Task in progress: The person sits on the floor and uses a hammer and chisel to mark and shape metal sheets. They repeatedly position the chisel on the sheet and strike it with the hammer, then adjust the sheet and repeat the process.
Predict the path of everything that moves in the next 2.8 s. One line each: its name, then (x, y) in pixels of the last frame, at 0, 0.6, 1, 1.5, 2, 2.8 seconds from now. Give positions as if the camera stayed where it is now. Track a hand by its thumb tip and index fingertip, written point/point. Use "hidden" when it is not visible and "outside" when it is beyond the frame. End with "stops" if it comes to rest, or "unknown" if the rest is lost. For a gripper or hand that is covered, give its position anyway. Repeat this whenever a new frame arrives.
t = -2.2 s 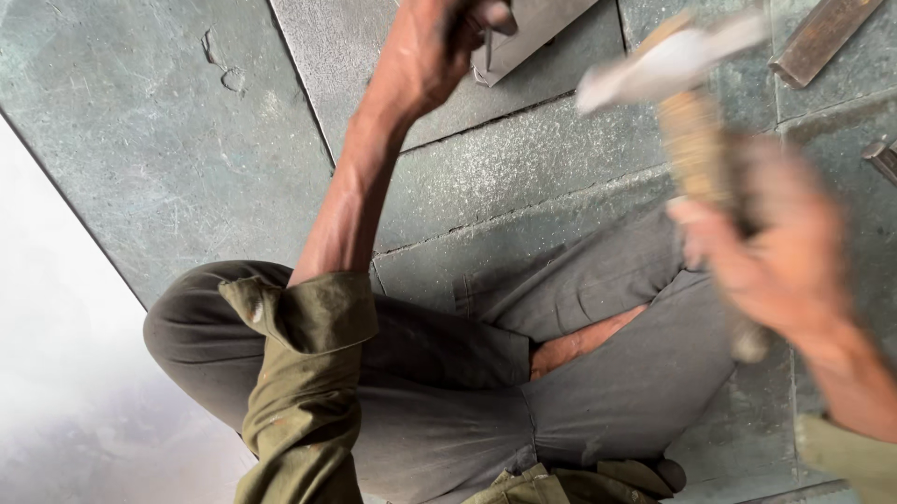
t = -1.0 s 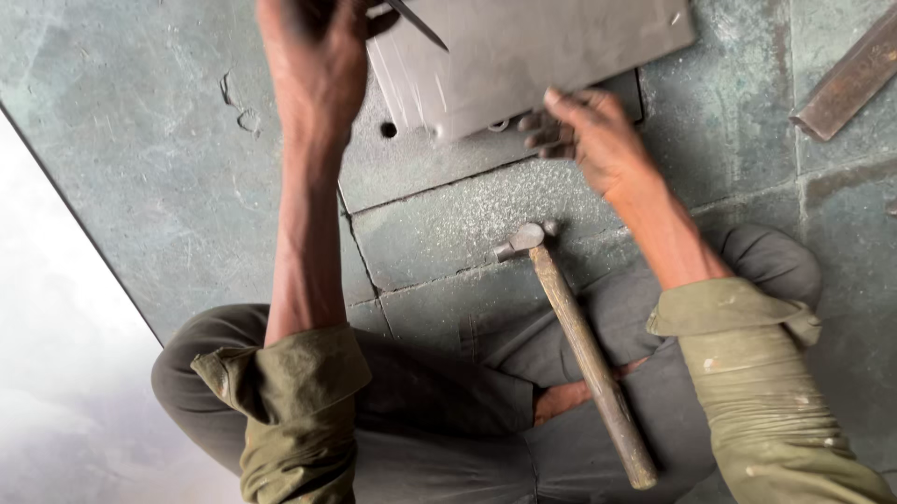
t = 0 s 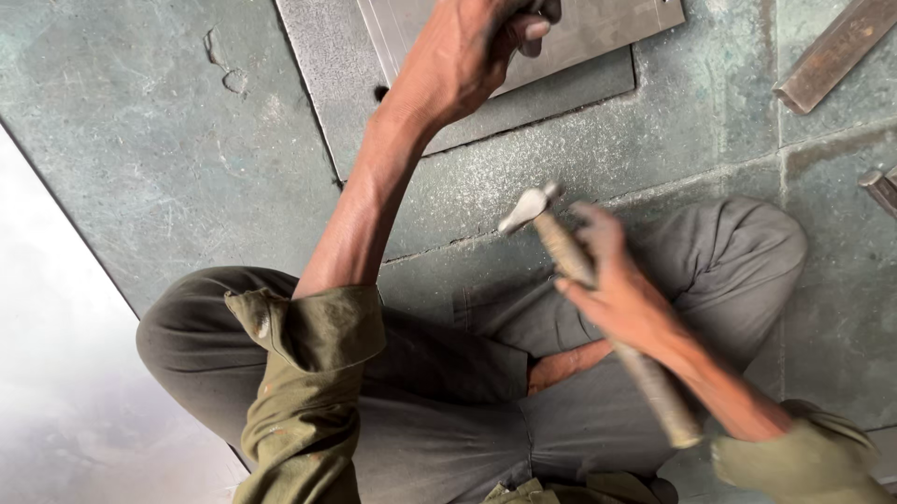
wooden-handled ball-peen hammer: (605, 301) (730, 115) (641, 241) (595, 287) (595, 287) (886, 136)
thin pointed metal chisel: (538, 11) (555, 42) outside outside (462, 24) (516, 25)
small metal sheet with punched holes: (526, 21) (526, 21) (526, 21) outside outside outside
left hand: (530, 9)/(531, 21) (570, 38)/(571, 12) outside outside outside (518, 38)/(512, 42)
right hand: (555, 270)/(587, 192) (684, 139)/(719, 80) (603, 195)/(611, 199) (584, 83)/(575, 93) (564, 139)/(571, 155) (651, 132)/(678, 42)

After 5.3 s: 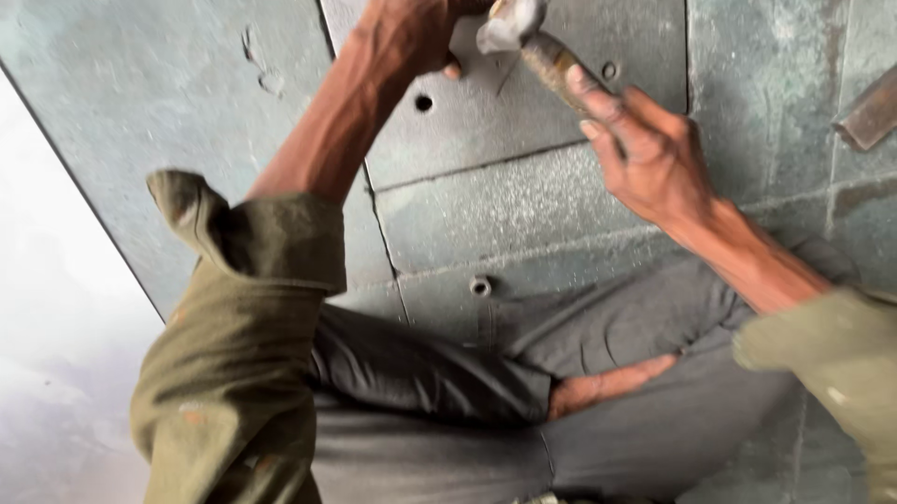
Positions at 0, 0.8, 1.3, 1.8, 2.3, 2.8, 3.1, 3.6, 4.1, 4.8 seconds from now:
wooden-handled ball-peen hammer: (582, 91) (644, 88) (645, 100) (628, 115) (617, 67) (600, 34) outside outside outside (611, 41)
small metal sheet with punched holes: hidden (380, 24) (380, 24) (380, 24) (380, 24) (380, 24) (373, 30) (372, 42) (365, 35) (401, 94)
right hand: (593, 121)/(577, 82) (636, 114)/(617, 67) (628, 126)/(614, 83) (637, 134)/(622, 108) (624, 105)/(607, 58) (605, 67)/(586, 27) (591, 15)/outside outside outside (616, 83)/(611, 27)

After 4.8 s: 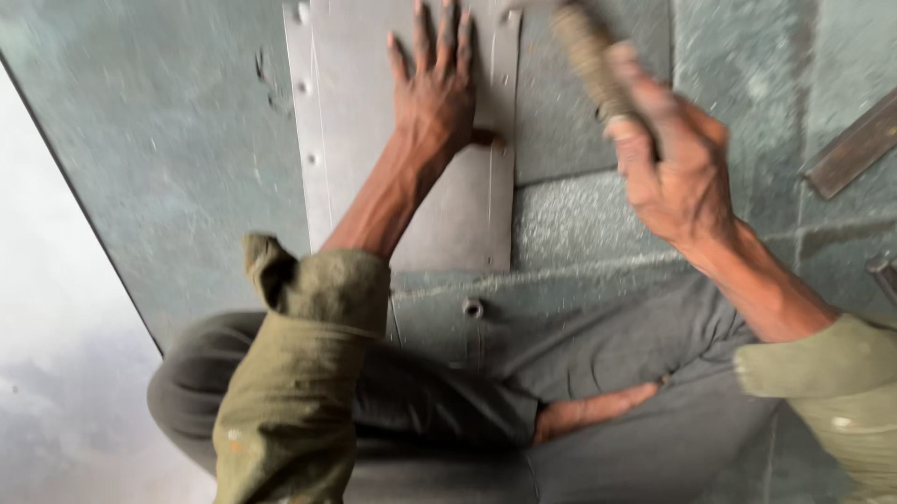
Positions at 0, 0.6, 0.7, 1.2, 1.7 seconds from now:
wooden-handled ball-peen hammer: (603, 84) (660, 32) (626, 24) (641, 123) (584, 185)
small metal sheet with punched holes: (406, 123) (407, 120) (407, 120) (407, 120) (372, 86)
left hand: (504, 147)/(464, 9) (504, 150)/(463, 12) (505, 147)/(461, 8) (499, 142)/(459, 3) (458, 133)/(495, 5)
right hand: (608, 122)/(606, 73) (626, 58)/outside (611, 55)/outside (613, 72)/(608, 33) (688, 43)/(711, 22)

